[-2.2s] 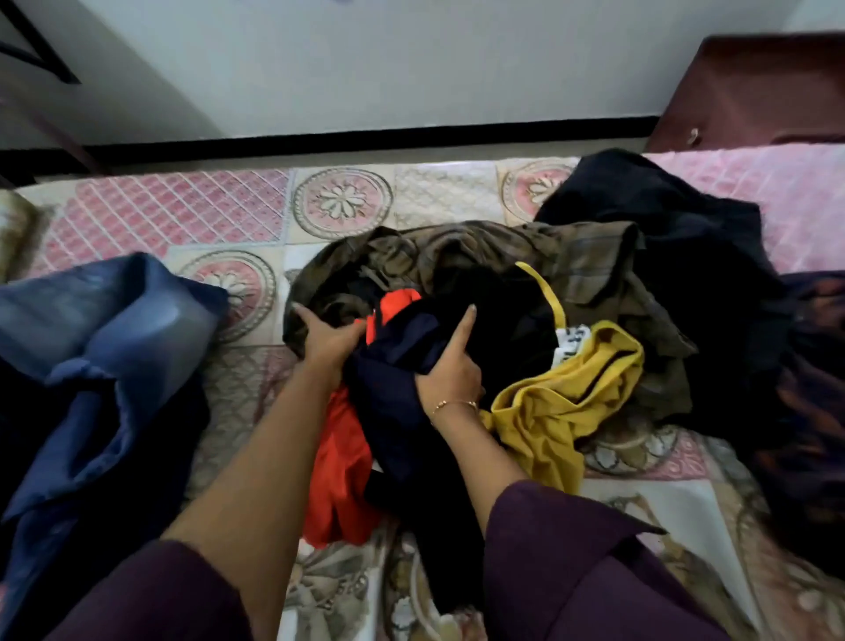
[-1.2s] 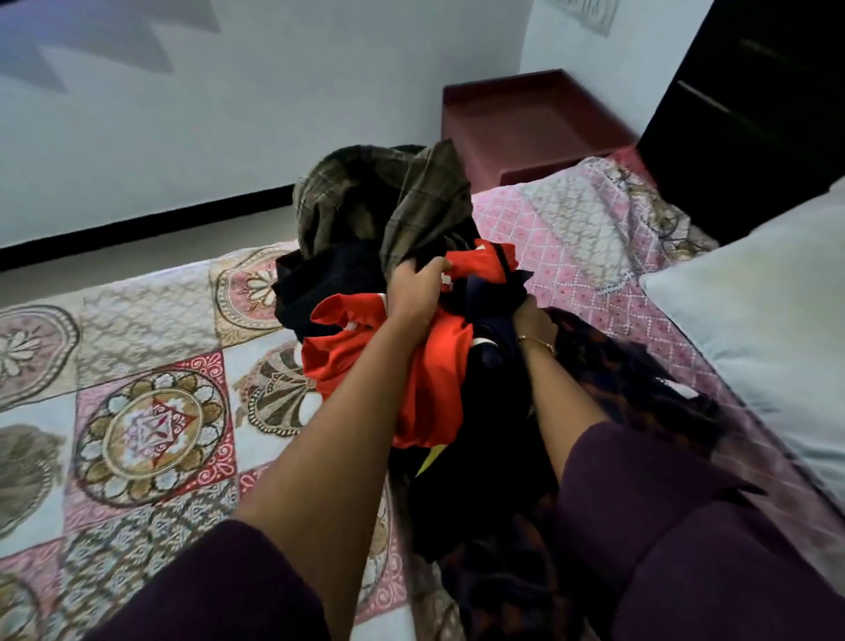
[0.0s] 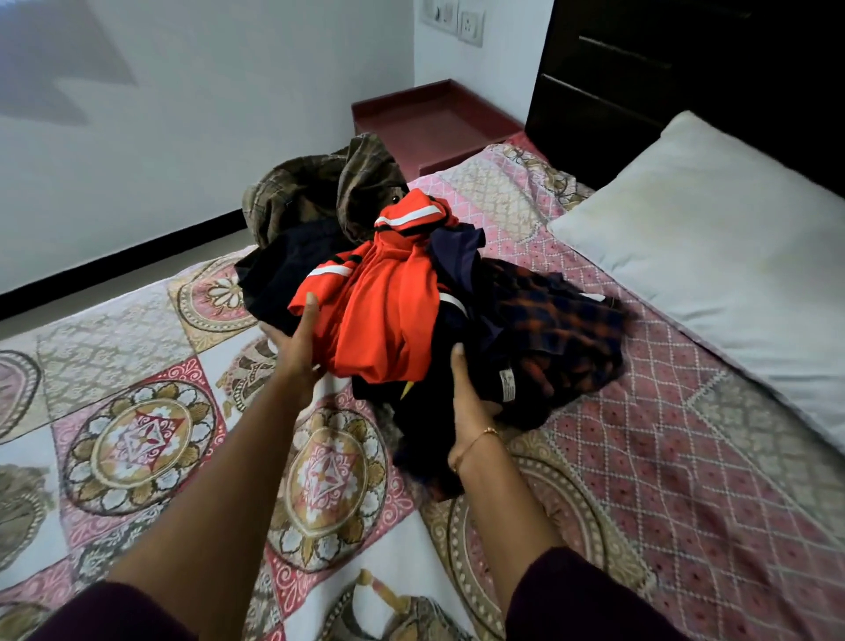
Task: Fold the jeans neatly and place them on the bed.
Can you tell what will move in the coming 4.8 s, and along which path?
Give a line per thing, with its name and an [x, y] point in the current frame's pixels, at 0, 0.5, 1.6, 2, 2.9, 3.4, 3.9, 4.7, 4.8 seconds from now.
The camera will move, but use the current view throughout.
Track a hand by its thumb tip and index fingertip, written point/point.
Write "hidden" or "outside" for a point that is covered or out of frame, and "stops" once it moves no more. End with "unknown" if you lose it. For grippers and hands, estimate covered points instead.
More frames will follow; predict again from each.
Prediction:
pile of mixed clothes: [416, 304] [498, 188] hidden hidden hidden hidden hidden hidden hidden
left hand: [317, 288]/[266, 318] [404, 248]/[393, 247] [430, 321]/[393, 300] outside outside unknown
right hand: [456, 340]/[481, 395] [506, 284]/[507, 280] [479, 325]/[516, 300] outside/[111, 590] outside unknown

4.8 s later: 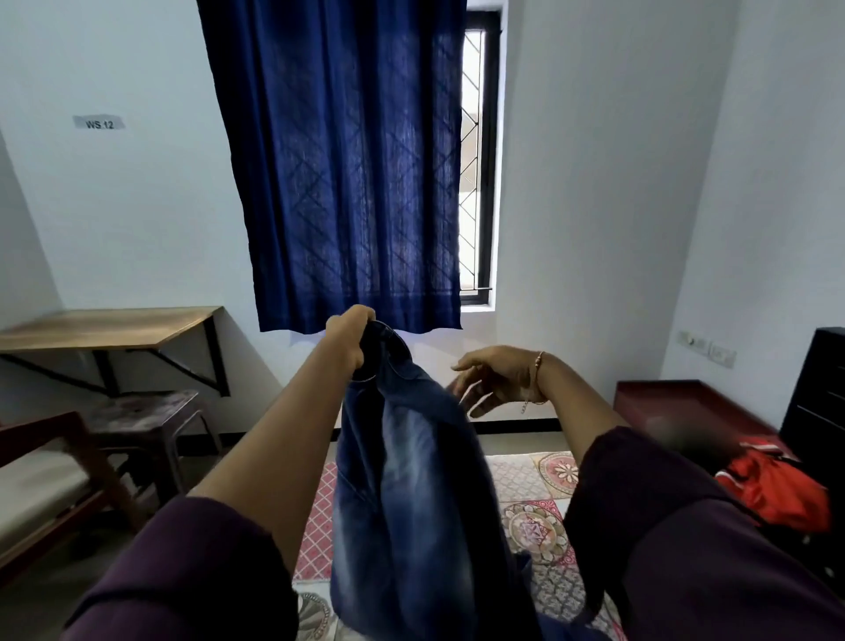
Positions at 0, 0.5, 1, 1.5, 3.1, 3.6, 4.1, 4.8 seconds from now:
blue jeans: [420, 502] [379, 406] [352, 425] [370, 433] [337, 341] [344, 338] [354, 333] [362, 364]
left hand: [371, 323]/[369, 320] [317, 254]/[345, 237] [269, 247]/[275, 242] [235, 299]/[243, 293] [153, 223]/[147, 215] unknown
right hand: [450, 374]/[447, 394] [416, 341]/[419, 303] [471, 368]/[477, 367] [500, 334]/[507, 334] [486, 205]/[488, 184] unknown

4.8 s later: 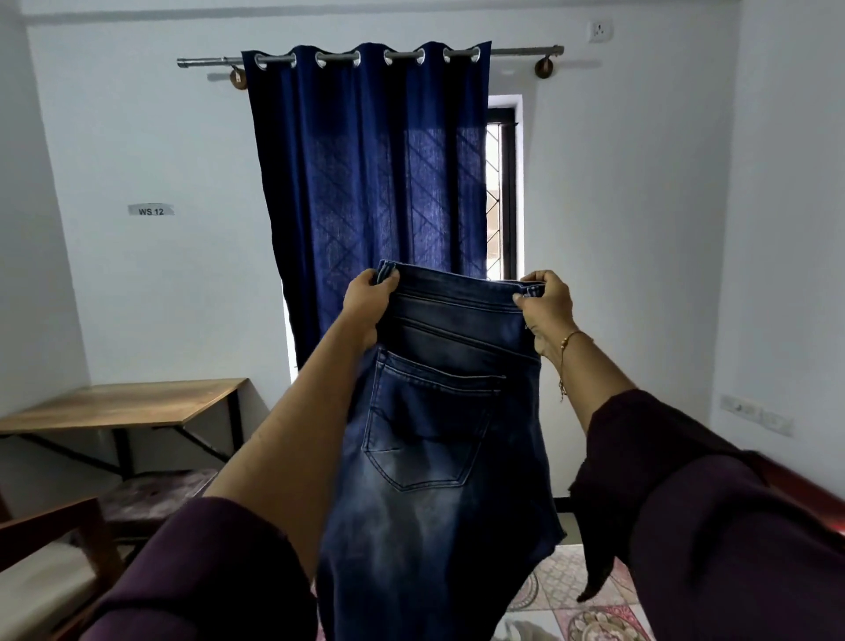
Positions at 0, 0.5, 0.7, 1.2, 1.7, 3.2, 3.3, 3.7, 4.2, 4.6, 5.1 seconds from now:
blue jeans: [442, 456] [453, 453] [449, 458] [430, 480] [446, 491] [486, 444] [481, 445] [456, 472] [488, 495] [477, 494] [546, 427]
left hand: [397, 271]/[398, 282] [413, 235]/[422, 284] [445, 261]/[429, 297] [423, 289]/[422, 286] [425, 257]/[414, 253] [439, 246]/[420, 242] [439, 246]/[421, 241] [434, 263]/[425, 257] [455, 268]/[445, 263] [435, 266]/[427, 260] [397, 288]/[404, 305]
right hand: [516, 297]/[522, 281] [515, 278]/[518, 263] [513, 287]/[514, 273] [465, 319]/[491, 296] [447, 421]/[454, 382] [441, 438]/[475, 436] [464, 439]/[496, 438] [464, 486]/[453, 475] [554, 481]/[571, 461] [557, 498]/[546, 483] [572, 357]/[567, 351]

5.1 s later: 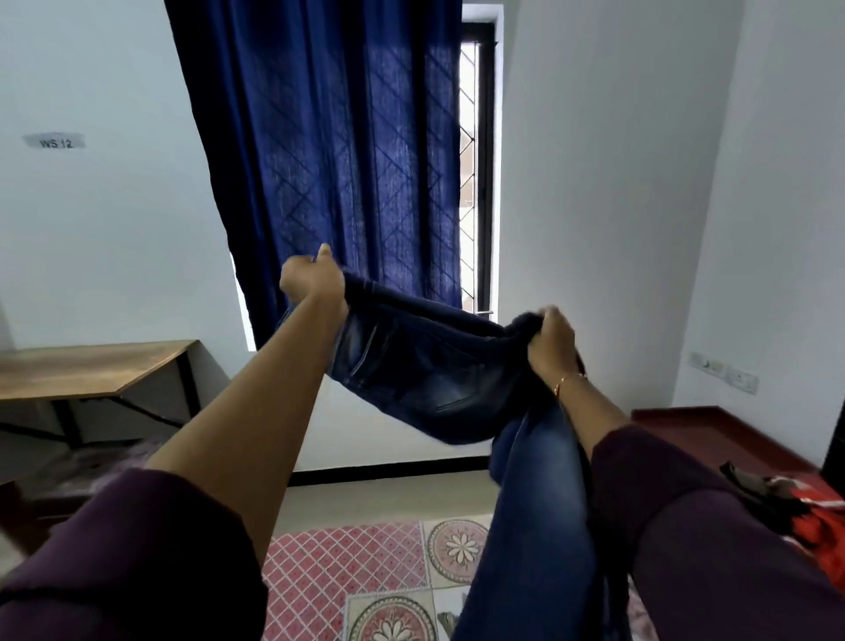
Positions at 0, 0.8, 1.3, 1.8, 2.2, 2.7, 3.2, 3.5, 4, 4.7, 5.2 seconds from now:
blue jeans: [508, 410] outside outside outside outside outside outside outside outside outside outside
left hand: [320, 245]/[328, 267] [320, 630]/[323, 625] outside outside outside outside [561, 636]/[563, 628] [545, 624]/[556, 629] outside outside outside
right hand: [541, 331]/[537, 323] outside outside outside outside outside outside/[591, 626] [582, 633]/[620, 619] [610, 591]/[608, 563] outside outside

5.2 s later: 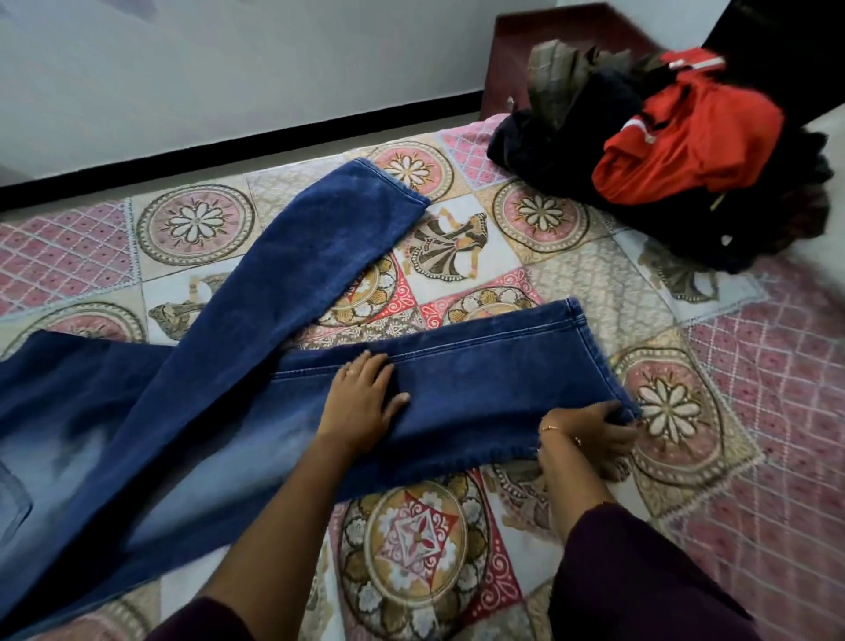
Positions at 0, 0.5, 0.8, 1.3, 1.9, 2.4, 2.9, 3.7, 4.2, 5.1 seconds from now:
blue jeans: [205, 416] [194, 420] [204, 411] [204, 407] [204, 421] [201, 425] [216, 414] [248, 447] [273, 447] [291, 425]
left hand: [418, 395]/[388, 369] [358, 357]/[345, 347] [334, 331]/[329, 337] [332, 274]/[303, 301] [345, 282]/[355, 286] [323, 270]/[306, 290] [341, 296]/[325, 278] [464, 452]/[452, 433] [453, 443]/[452, 432] [407, 335]/[404, 319]
right hand: [600, 396]/[626, 409] [474, 353]/[461, 314] [490, 307]/[486, 309] [413, 315]/[415, 307] [408, 293]/[398, 310] [415, 314]/[403, 315] [411, 293]/[400, 307] [578, 398]/[586, 382] [602, 376]/[610, 362] [565, 319]/[544, 283]

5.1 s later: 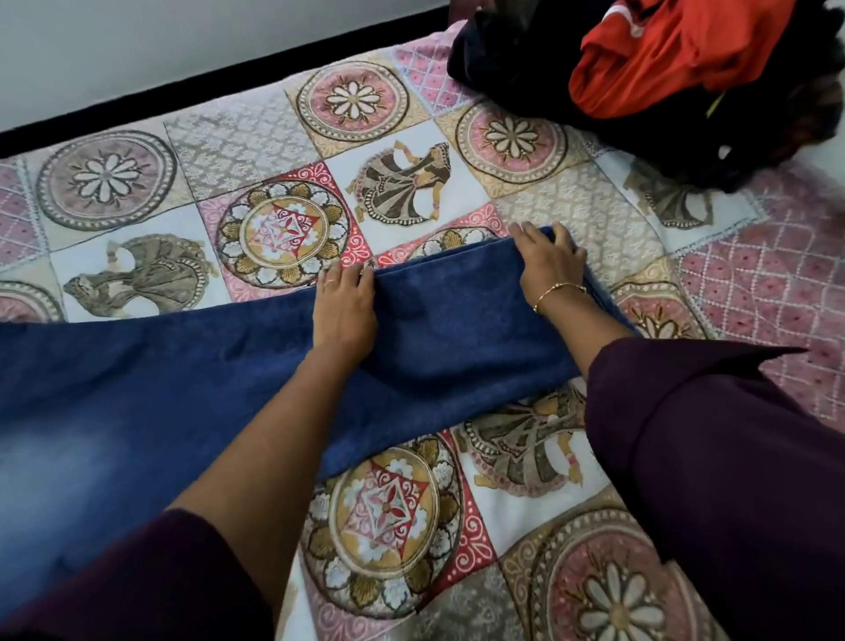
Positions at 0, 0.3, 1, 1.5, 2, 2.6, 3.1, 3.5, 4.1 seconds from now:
blue jeans: [231, 403] [256, 377] [226, 410] [227, 412] [97, 450] [94, 448] outside outside outside
left hand: [365, 291]/[362, 274] [358, 257]/[357, 257] [468, 360]/[443, 307] [430, 290]/[439, 291] [254, 348]/[254, 347] [313, 378]/[270, 330] [188, 359]/[208, 346] unknown
right hand: [541, 258]/[518, 220] [536, 219]/[528, 219] [539, 280]/[596, 259] [490, 293]/[503, 274] [301, 346]/[311, 326] [372, 350]/[392, 311] [195, 339]/[209, 332] outside [62, 459]/[78, 399]

